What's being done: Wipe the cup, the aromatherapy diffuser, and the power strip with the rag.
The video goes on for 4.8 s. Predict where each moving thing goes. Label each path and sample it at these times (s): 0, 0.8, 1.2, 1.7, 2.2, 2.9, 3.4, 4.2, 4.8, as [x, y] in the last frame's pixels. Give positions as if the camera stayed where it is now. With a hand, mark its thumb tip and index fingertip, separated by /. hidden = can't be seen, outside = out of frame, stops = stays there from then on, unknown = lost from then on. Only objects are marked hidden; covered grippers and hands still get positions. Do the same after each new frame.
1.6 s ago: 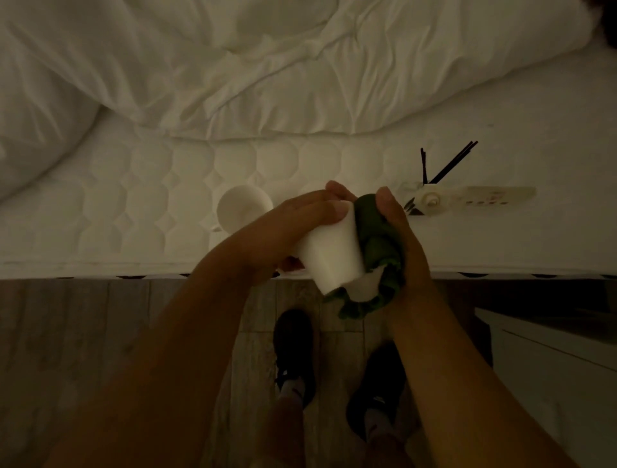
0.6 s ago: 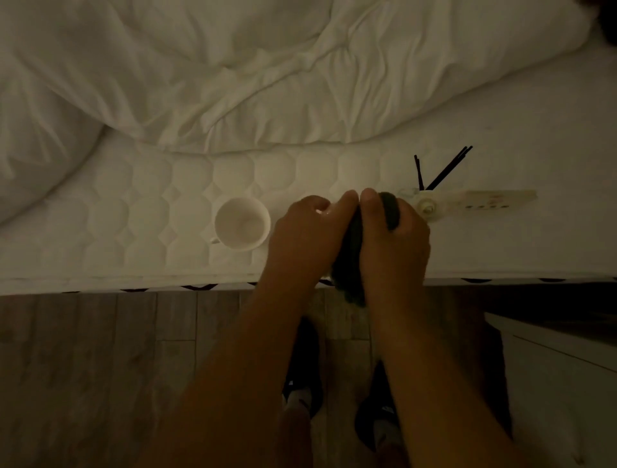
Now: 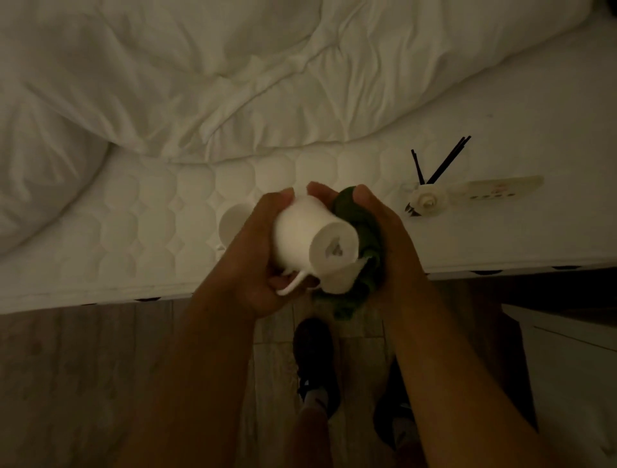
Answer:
white ceramic cup: [313, 239] [325, 213] [318, 217] stops
dark green rag: [362, 251] [416, 275] [464, 272] [472, 254] [506, 237] [473, 227] [469, 223] [463, 218] [496, 244]
reed diffuser with white rose: [423, 198] [423, 198] [423, 198] [428, 184] [496, 191] [455, 166] [497, 143] [436, 219] [404, 211]
left hand: [297, 194]/[321, 215] [351, 231]/[329, 182] [415, 213]/[398, 175] [438, 185]/[430, 179] [501, 218]/[498, 191] [455, 183]/[448, 183] [514, 147]/[508, 132] [443, 224]/[444, 214] [422, 222]/[383, 196]
right hand: [356, 194]/[309, 196] [425, 231]/[416, 254] [484, 229]/[467, 250] [487, 215]/[478, 233] [488, 172]/[483, 189] [488, 179]/[471, 169] unknown

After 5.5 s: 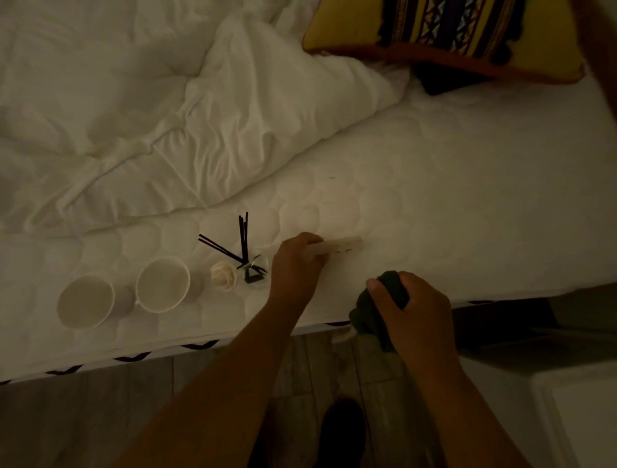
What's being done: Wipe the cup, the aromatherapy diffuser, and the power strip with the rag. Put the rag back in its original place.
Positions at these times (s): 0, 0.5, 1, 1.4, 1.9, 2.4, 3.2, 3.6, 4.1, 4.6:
dark green rag: [375, 309] [337, 275] [325, 276] [298, 271] [329, 296] [334, 311] hidden hidden hidden hidden
flat white power strip: [333, 247] [307, 265] [267, 293] [245, 294] [301, 250] [310, 250] hidden hidden hidden hidden
left hand: [326, 250]/[322, 238] [338, 283]/[348, 273] [306, 294]/[319, 273] [293, 291]/[307, 274] [313, 270]/[318, 248] [306, 263]/[307, 239] unknown
right hand: [371, 280]/[390, 304] [328, 245]/[342, 236] [326, 233]/[352, 260] [303, 230]/[326, 253] [348, 255]/[331, 260] [345, 264]/[339, 287] unknown

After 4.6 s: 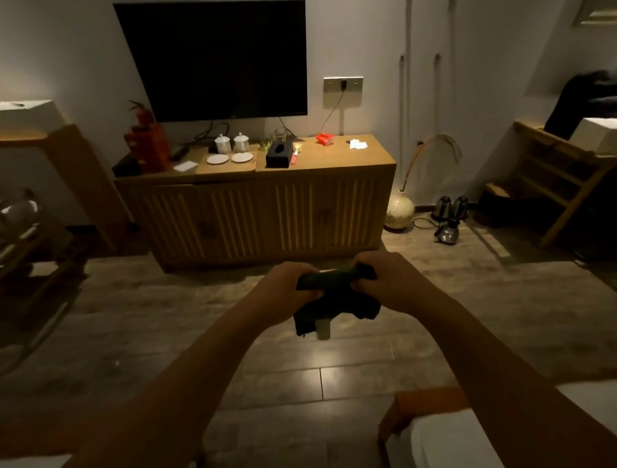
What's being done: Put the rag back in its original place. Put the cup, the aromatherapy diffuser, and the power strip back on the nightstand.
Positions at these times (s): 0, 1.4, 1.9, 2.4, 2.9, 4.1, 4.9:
dark green rag: [335, 297] [334, 134] [325, 151] [324, 148] hidden hidden hidden
left hand: [318, 290]/[324, 283] [327, 137]/[326, 139] [320, 156]/[318, 156] [349, 156]/[348, 155] [402, 218]/[409, 222] unknown
right hand: [353, 281]/[348, 275] [339, 139]/[342, 139] [332, 156]/[336, 156] [360, 159]/[362, 161] [397, 229]/[397, 229] outside unknown

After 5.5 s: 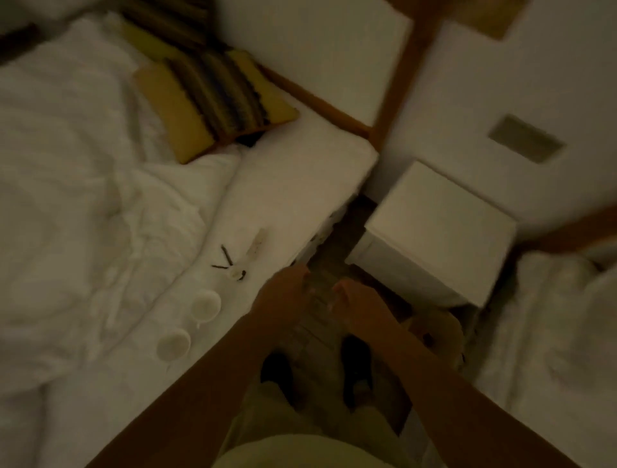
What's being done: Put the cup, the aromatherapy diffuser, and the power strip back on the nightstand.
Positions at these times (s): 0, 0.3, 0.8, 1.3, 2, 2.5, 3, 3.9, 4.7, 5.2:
white ceramic cup: [204, 307] [204, 307] [204, 307] [271, 307] [454, 219] [462, 198] [459, 182] stops
white ceramic cup: [174, 345] [174, 345] [174, 345] [237, 330] [424, 208] [437, 185] [433, 173] stops
reed diffuser with white rose: [235, 272] [235, 272] [235, 272] [235, 272] [235, 272] [235, 272] [235, 272] [235, 272] [272, 238] [411, 222]
flat white power strip: [255, 245] [255, 245] [255, 245] [255, 245] [255, 245] [255, 245] [255, 245] [255, 245] [305, 226] [453, 235]
left hand: [311, 286]/[308, 272] [228, 346]/[213, 335] [202, 344]/[154, 331] [253, 336]/[236, 312] [428, 221]/[431, 198] [435, 198]/[446, 178] [432, 194]/[432, 171] [244, 292]/[226, 290] [287, 245]/[278, 234] [418, 235]/[412, 220]
right hand: [331, 304]/[335, 295] [255, 320]/[248, 298] [210, 331]/[183, 302] [271, 324]/[261, 294] [441, 226]/[457, 205] [448, 204]/[470, 188] [440, 192]/[461, 176] [270, 254]/[265, 227] [306, 226]/[312, 224] [453, 235]/[459, 240]

